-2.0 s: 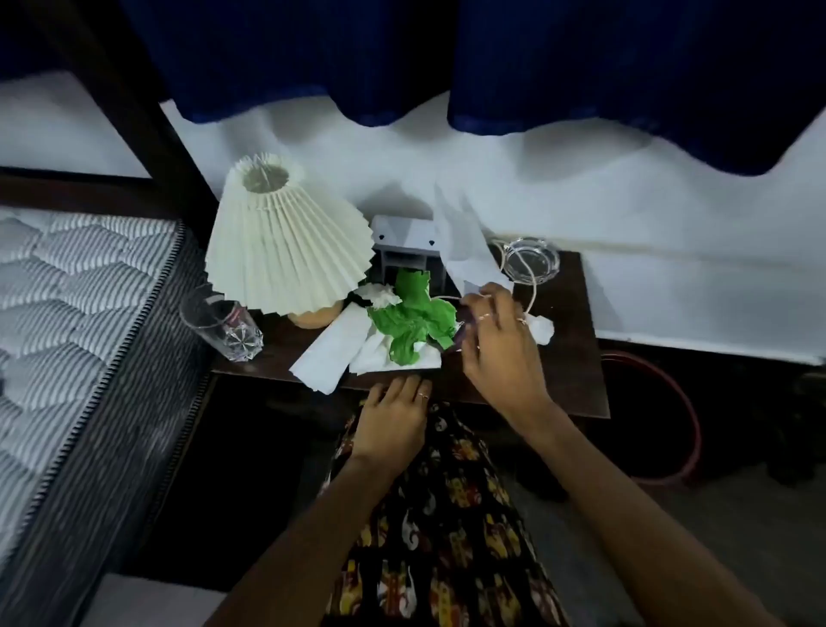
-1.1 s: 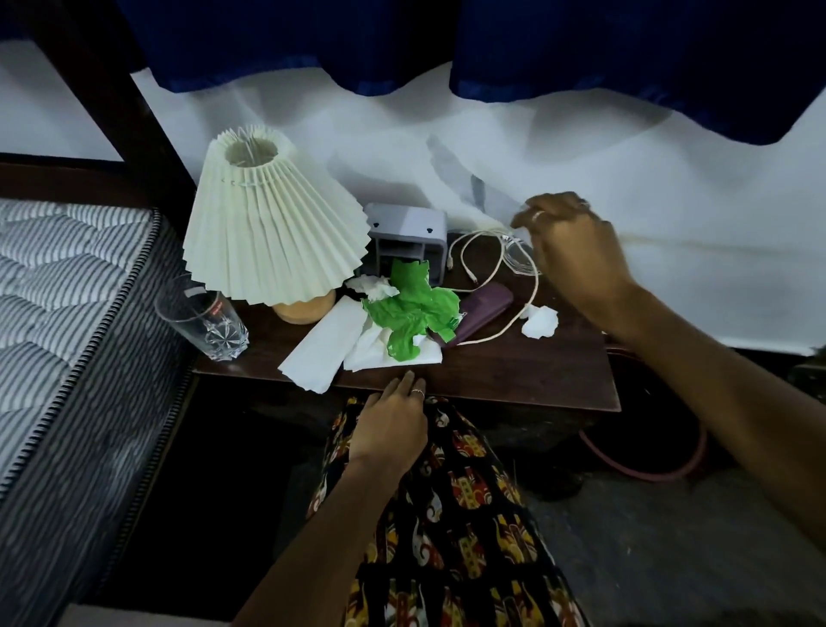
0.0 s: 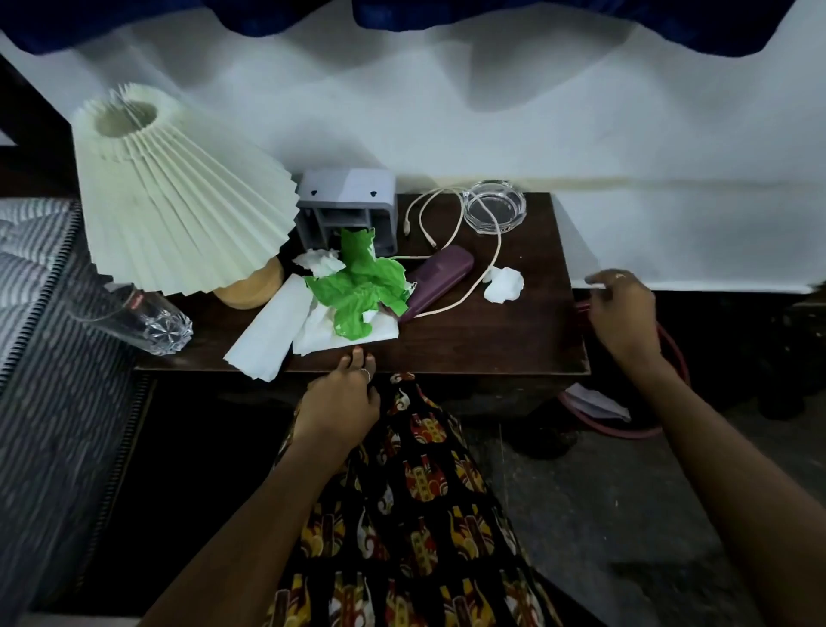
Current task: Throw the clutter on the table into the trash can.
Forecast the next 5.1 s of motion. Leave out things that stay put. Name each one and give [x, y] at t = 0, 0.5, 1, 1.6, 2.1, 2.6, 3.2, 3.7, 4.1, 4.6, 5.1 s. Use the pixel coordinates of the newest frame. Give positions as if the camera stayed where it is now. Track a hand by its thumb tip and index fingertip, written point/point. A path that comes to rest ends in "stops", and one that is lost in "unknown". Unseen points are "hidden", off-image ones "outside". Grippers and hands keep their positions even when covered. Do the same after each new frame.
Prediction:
small white tissue wad: [503, 284] [501, 288] [611, 323] hidden hidden hidden hidden hidden hidden hidden hidden
green torn wrapper: [360, 284] [360, 284] [360, 284] [360, 284] [359, 282] [406, 268] [652, 286] [634, 349] [603, 391] stops
crumpled white napkin: [318, 324] [318, 324] [318, 324] [318, 324] [318, 324] [318, 324] [318, 324] [318, 324] [318, 324] [313, 314] [318, 306]
right hand: [602, 295]/[591, 286] [503, 292]/[508, 283] [610, 326]/[613, 330] [585, 282]/[603, 282] [385, 284]/[403, 264] [431, 229]/[435, 234] [715, 276]/[712, 274] [652, 349]/[659, 349] [603, 265]/[605, 252] [310, 344]/[323, 296] [339, 302]/[332, 281]

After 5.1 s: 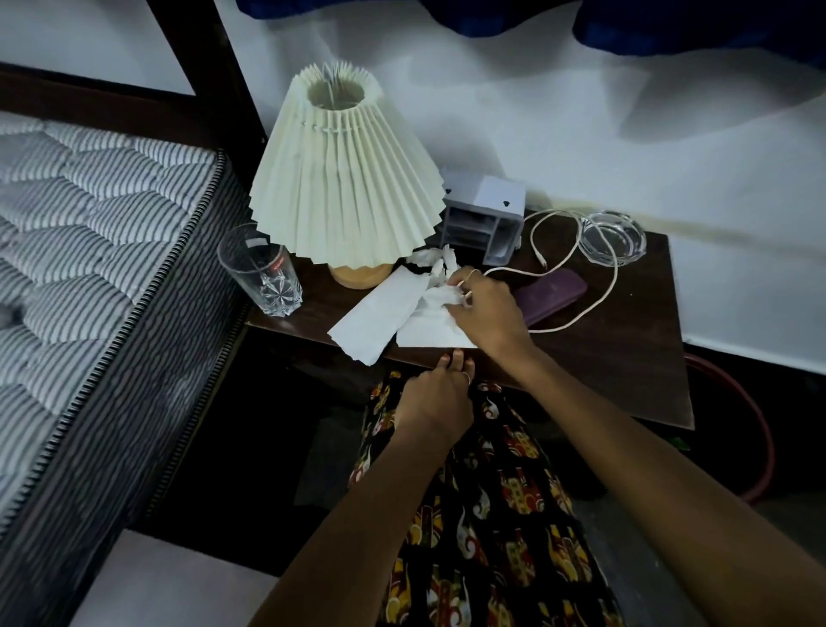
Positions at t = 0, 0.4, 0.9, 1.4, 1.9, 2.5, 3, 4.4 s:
crumpled white napkin: [441, 303] [636, 272] [728, 430] [674, 442] stops
crumpled white tissue scrap: [449, 262] [449, 262] [449, 262] [449, 262] [449, 262] [456, 271] [686, 307] hidden
right hand: [455, 301]/[450, 280] [632, 267]/[628, 265] [723, 439]/[720, 424] [772, 385]/[761, 377] [526, 272]/[516, 266] [461, 281]/[467, 278] [669, 326]/[676, 331] [491, 275]/[478, 266]

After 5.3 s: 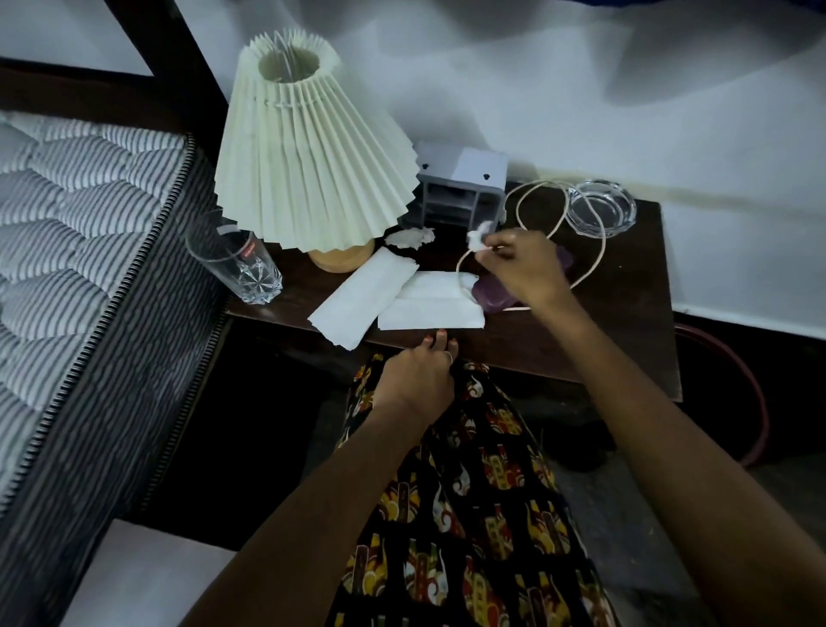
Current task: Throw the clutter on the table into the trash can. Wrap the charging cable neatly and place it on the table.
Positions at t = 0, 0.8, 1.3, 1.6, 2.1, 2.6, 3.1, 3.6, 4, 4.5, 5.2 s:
crumpled grayish tissue scrap: [409, 238] [409, 238] [409, 238] [404, 237] [409, 247] [499, 243] [735, 348] hidden hidden hidden hidden
right hand: [480, 251]/[483, 239] [745, 369]/[734, 369] [541, 236]/[529, 230] [432, 255]/[415, 237] [436, 253]/[407, 245] [516, 250]/[487, 238] [738, 356]/[728, 342] [745, 398]/[730, 382] [694, 284]/[682, 274] [486, 229]/[498, 198] [508, 166]/[512, 166]

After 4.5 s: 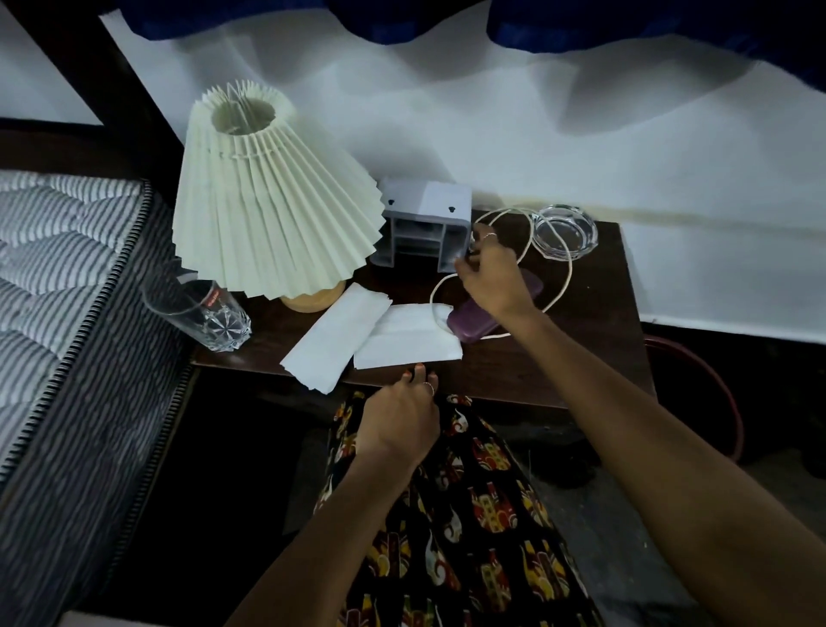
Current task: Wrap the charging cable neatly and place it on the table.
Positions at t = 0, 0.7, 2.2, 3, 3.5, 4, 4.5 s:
gray plastic organizer box: [425, 222] [426, 204] [439, 201] stops
white charging cable: [527, 244] [527, 244] [529, 243] [530, 252] [544, 238] [701, 329] outside
left hand: [432, 386]/[436, 359] [434, 388]/[434, 362] [440, 384]/[439, 356] [443, 381]/[441, 355] [439, 397]/[440, 361] [420, 409]/[420, 354] [521, 393]/[470, 312]
right hand: [457, 260]/[466, 229] [474, 198]/[477, 197] [556, 224]/[552, 229] [546, 217]/[545, 200] [565, 188]/[548, 171] [712, 195]/[692, 152] [746, 343]/[714, 298]

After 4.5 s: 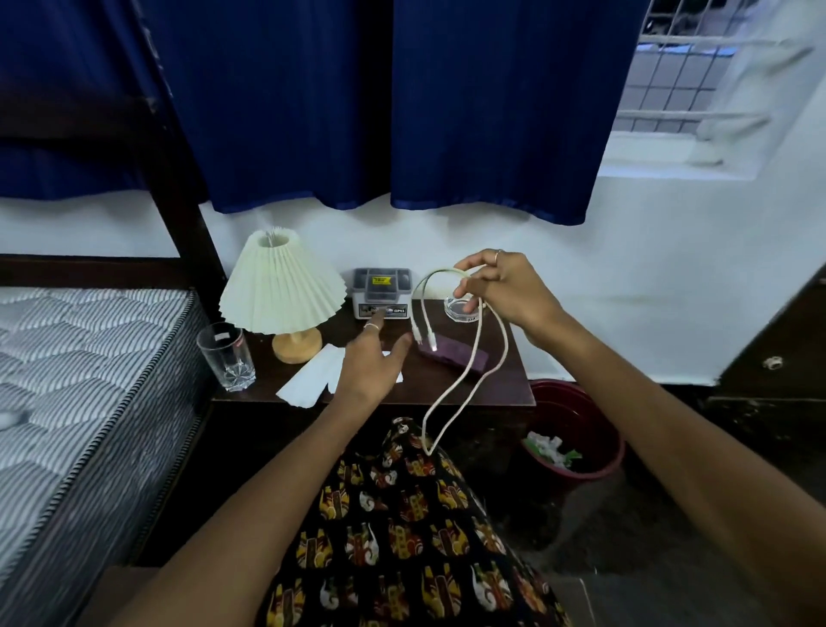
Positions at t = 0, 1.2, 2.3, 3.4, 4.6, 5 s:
white charging cable: [480, 321] [447, 320] [407, 299] [421, 289] [420, 288] [448, 304]
left hand: [408, 336]/[385, 308] [420, 226]/[435, 199] [379, 185]/[378, 159] [402, 299]/[439, 289] [428, 294]/[430, 257] [442, 315]/[469, 316]
right hand: [467, 284]/[458, 274] [458, 383]/[450, 410] [448, 425]/[425, 428] [477, 240]/[459, 265] [461, 328]/[440, 315] [457, 274]/[441, 270]

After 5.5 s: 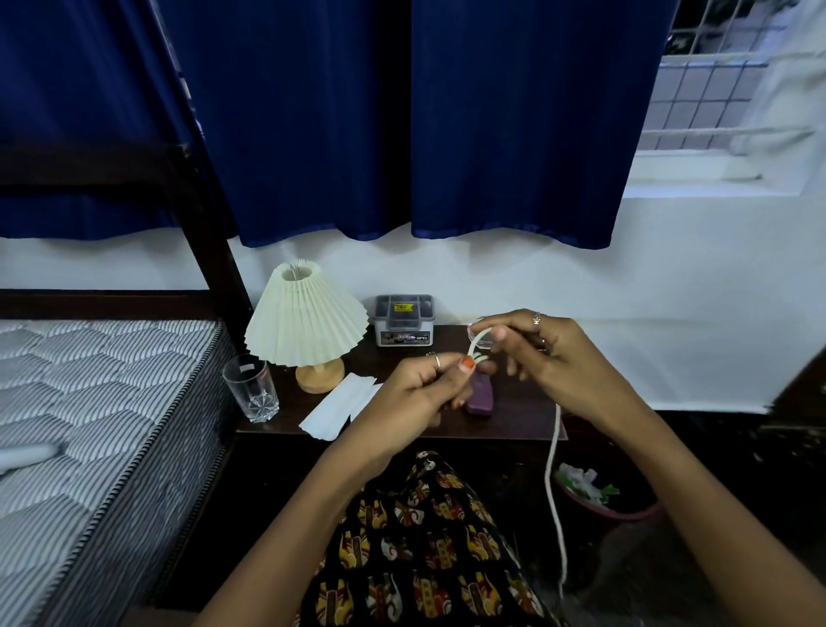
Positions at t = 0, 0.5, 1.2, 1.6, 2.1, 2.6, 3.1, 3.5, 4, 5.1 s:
white charging cable: [478, 345] [508, 344] [456, 277] [450, 309] [477, 340] [475, 318] [440, 303] [472, 345] [471, 340] [463, 372]
left hand: [468, 356]/[497, 371] [499, 320]/[537, 345] [464, 287]/[475, 263] [471, 329]/[485, 333] [467, 320]/[504, 361] [470, 300]/[507, 291] [454, 308]/[470, 287] [464, 330]/[486, 368] [458, 318]/[502, 330] [462, 342]/[459, 408]
right hand: [492, 329]/[467, 325] [527, 319]/[509, 337] [473, 426]/[454, 419] [496, 359]/[483, 351] [496, 315]/[487, 315] [484, 371]/[464, 396] [454, 444]/[430, 409] [493, 332]/[482, 335] [501, 328]/[475, 344] [481, 357]/[466, 367]

